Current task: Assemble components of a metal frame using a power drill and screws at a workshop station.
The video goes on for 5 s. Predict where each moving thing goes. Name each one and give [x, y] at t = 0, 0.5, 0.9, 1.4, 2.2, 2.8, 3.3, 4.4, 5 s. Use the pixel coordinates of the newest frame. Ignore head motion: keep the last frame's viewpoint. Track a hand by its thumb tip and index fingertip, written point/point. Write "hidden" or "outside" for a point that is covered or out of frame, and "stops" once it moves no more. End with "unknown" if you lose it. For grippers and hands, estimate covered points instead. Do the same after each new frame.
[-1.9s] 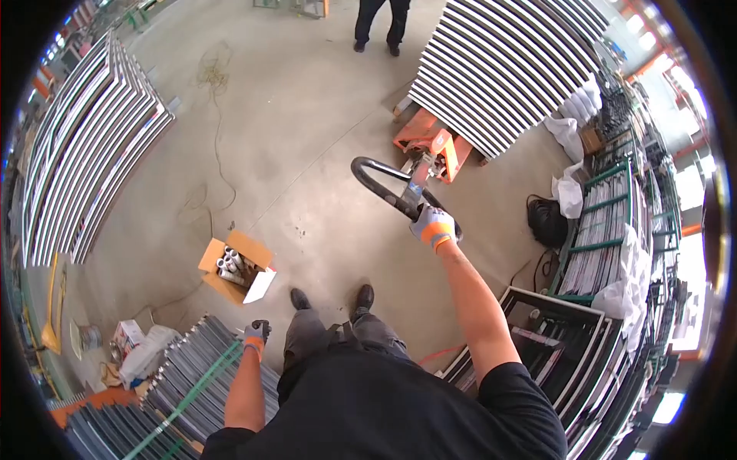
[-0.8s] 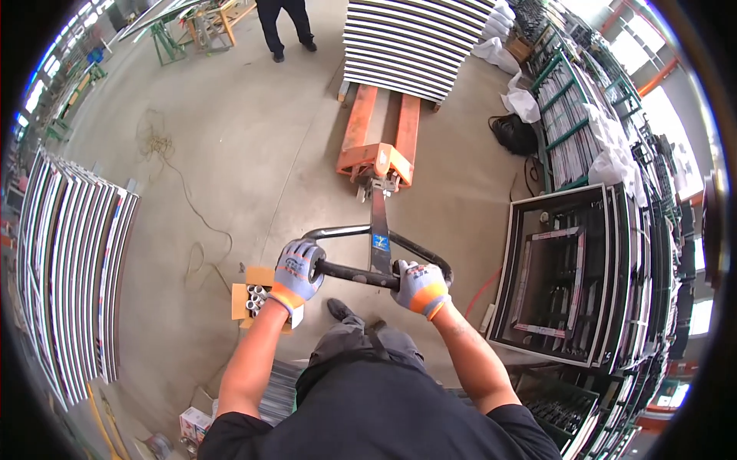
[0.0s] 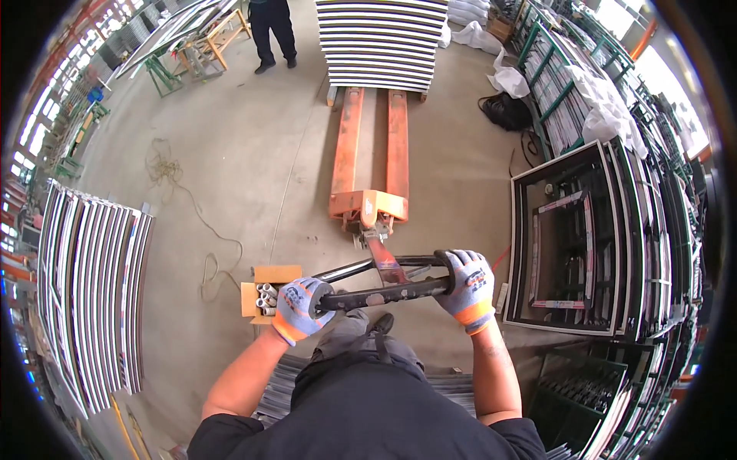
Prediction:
orange pallet jack with black handle: [368, 205] [359, 230] [350, 229] [357, 214] [429, 236] [506, 222] [481, 220] [398, 198] [408, 190]
left hand: [334, 309]/[329, 291] [328, 302]/[323, 281] [320, 333]/[330, 313] [386, 249]/[380, 235] [506, 229]/[499, 223] [563, 204]/[559, 196] [588, 205]/[587, 191] [502, 266]/[515, 256] [382, 177]/[382, 182]
right hand: [437, 286]/[442, 253] [443, 266]/[452, 243] [447, 355]/[466, 326] [381, 384]/[393, 370] [516, 352]/[522, 347] [592, 295]/[598, 288] [617, 273]/[623, 269] [511, 279]/[503, 254] [479, 409]/[482, 407]

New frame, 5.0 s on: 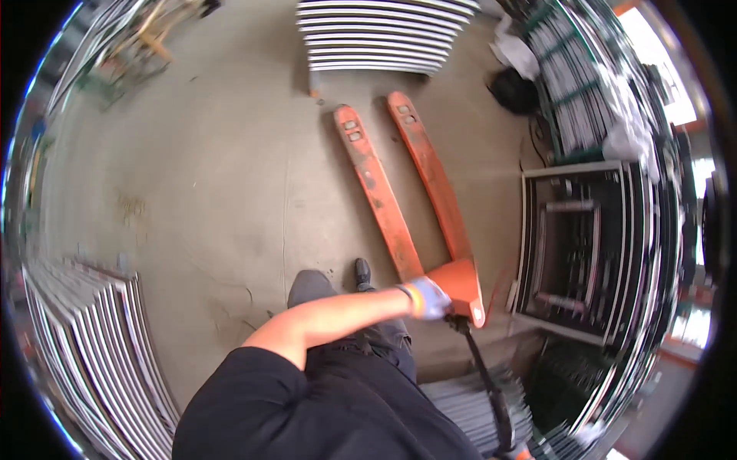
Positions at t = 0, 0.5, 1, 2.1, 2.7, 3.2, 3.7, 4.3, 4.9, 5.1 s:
orange pallet jack with black handle: [451, 283] [436, 291] [369, 329] [214, 274] [223, 265] [198, 234] [140, 215] [124, 215] [109, 164] [108, 144]
left hand: [439, 309]/[436, 306] [242, 211]/[240, 213] [238, 211]/[236, 214] [149, 232]/[151, 230] [129, 208]/[129, 209] [133, 158]/[133, 161] [138, 139]/[139, 141] [119, 128]/[118, 131] [123, 113]/[123, 116] [124, 111]/[124, 114]
right hand: [498, 453]/[499, 450] outside outside [189, 413]/[198, 419] [220, 431]/[234, 441] [140, 369]/[148, 385] [104, 276]/[106, 299] [98, 230]/[100, 244] [86, 182]/[84, 196] [85, 166]/[83, 178]

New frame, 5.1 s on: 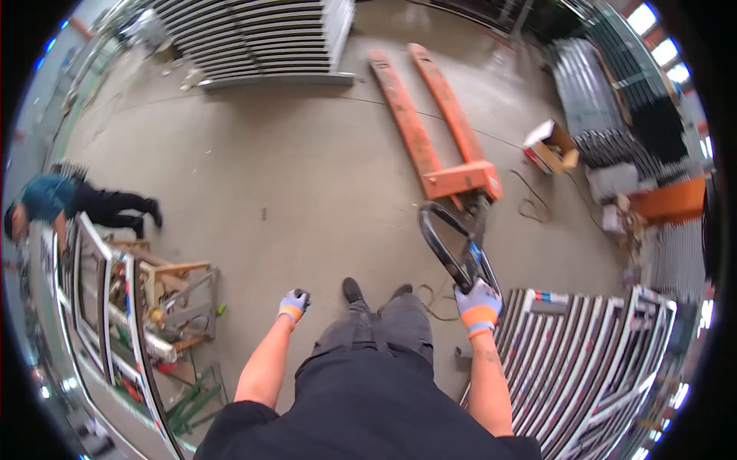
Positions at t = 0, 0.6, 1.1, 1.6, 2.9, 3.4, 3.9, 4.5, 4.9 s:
orange pallet jack with black handle: [461, 179] [420, 247] [354, 314] [282, 371] outside outside outside outside outside
left hand: [307, 294]/[309, 297] [290, 363]/[293, 367] [271, 394]/[273, 396] [292, 439]/[296, 438] outside outside outside outside outside
right hand: [459, 287]/[476, 290] [395, 367]/[414, 362] [356, 403]/[364, 382] [314, 399]/[313, 393] [251, 456]/[259, 455] outside outside outside outside

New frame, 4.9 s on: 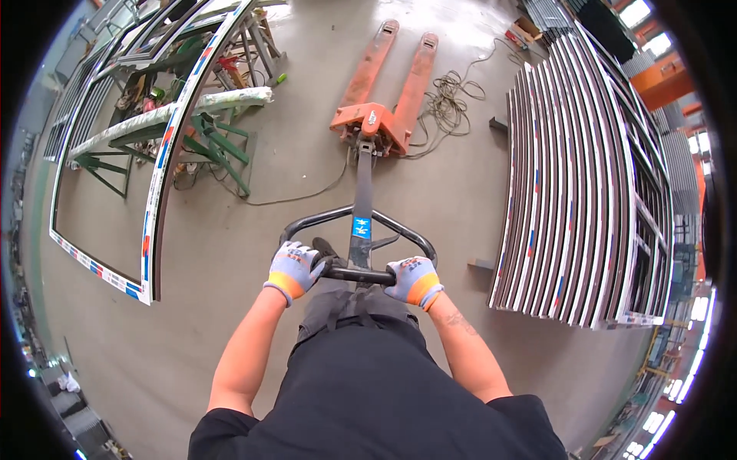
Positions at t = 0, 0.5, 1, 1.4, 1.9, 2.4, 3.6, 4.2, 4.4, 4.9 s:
orange pallet jack with black handle: [371, 124] [362, 186] [312, 265] [315, 320] [322, 373] [308, 382] [308, 394] [312, 406] [310, 435] [305, 427]
left hand: [323, 265]/[312, 264] [296, 334]/[287, 337] [268, 375]/[260, 373] [268, 414]/[261, 410] [277, 447]/[270, 444] [278, 454]/[271, 450] [286, 458]/[281, 453] stops
right hand: [390, 286]/[397, 275] [355, 361]/[365, 347] [318, 403]/[329, 393] [312, 437]/[321, 427] outside/[326, 455] outside/[313, 451] outside outside/[329, 459] outside outside

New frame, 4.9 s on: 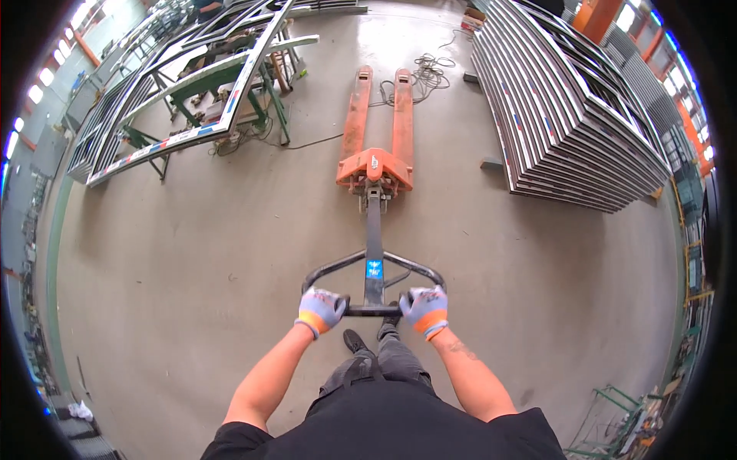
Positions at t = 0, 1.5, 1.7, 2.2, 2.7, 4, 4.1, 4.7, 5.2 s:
orange pallet jack with black handle: [374, 168] [356, 257] [348, 242] [355, 252] [340, 279] [353, 264] [359, 259] [355, 265] [344, 290]
left hand: [346, 303]/[334, 310] [335, 362]/[328, 360] [327, 382]/[319, 379] [306, 433]/[297, 431] [282, 422]/[272, 418] [303, 446]/[296, 440] [307, 448]/[301, 442] [322, 442]/[313, 434] [322, 402]/[316, 398]
right hand: [401, 300]/[412, 302] [381, 363]/[386, 363] [369, 386]/[379, 385] [356, 440]/[369, 440] [365, 435]/[381, 438] [367, 454]/[377, 454] [367, 455]/[377, 455] [392, 437]/[401, 439] [377, 400]/[386, 401]

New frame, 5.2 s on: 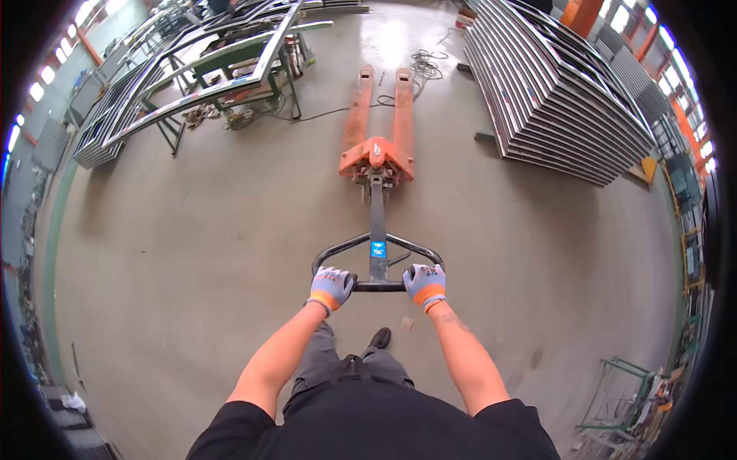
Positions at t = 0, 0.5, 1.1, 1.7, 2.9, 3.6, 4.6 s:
orange pallet jack with black handle: [377, 156] [343, 159] [329, 143] [299, 146] [315, 173] [302, 183] [257, 258]
left hand: [352, 280]/[344, 282] [338, 292]/[324, 281] [282, 270]/[275, 256] [230, 262]/[236, 250] [202, 291]/[205, 287] [184, 275]/[185, 273] [176, 337]/[178, 326]
right hand: [406, 272]/[414, 277] [392, 278]/[399, 286] [331, 275]/[338, 282] [257, 285]/[273, 293] [215, 322]/[228, 326] [191, 306]/[201, 312] [204, 365]/[211, 365]

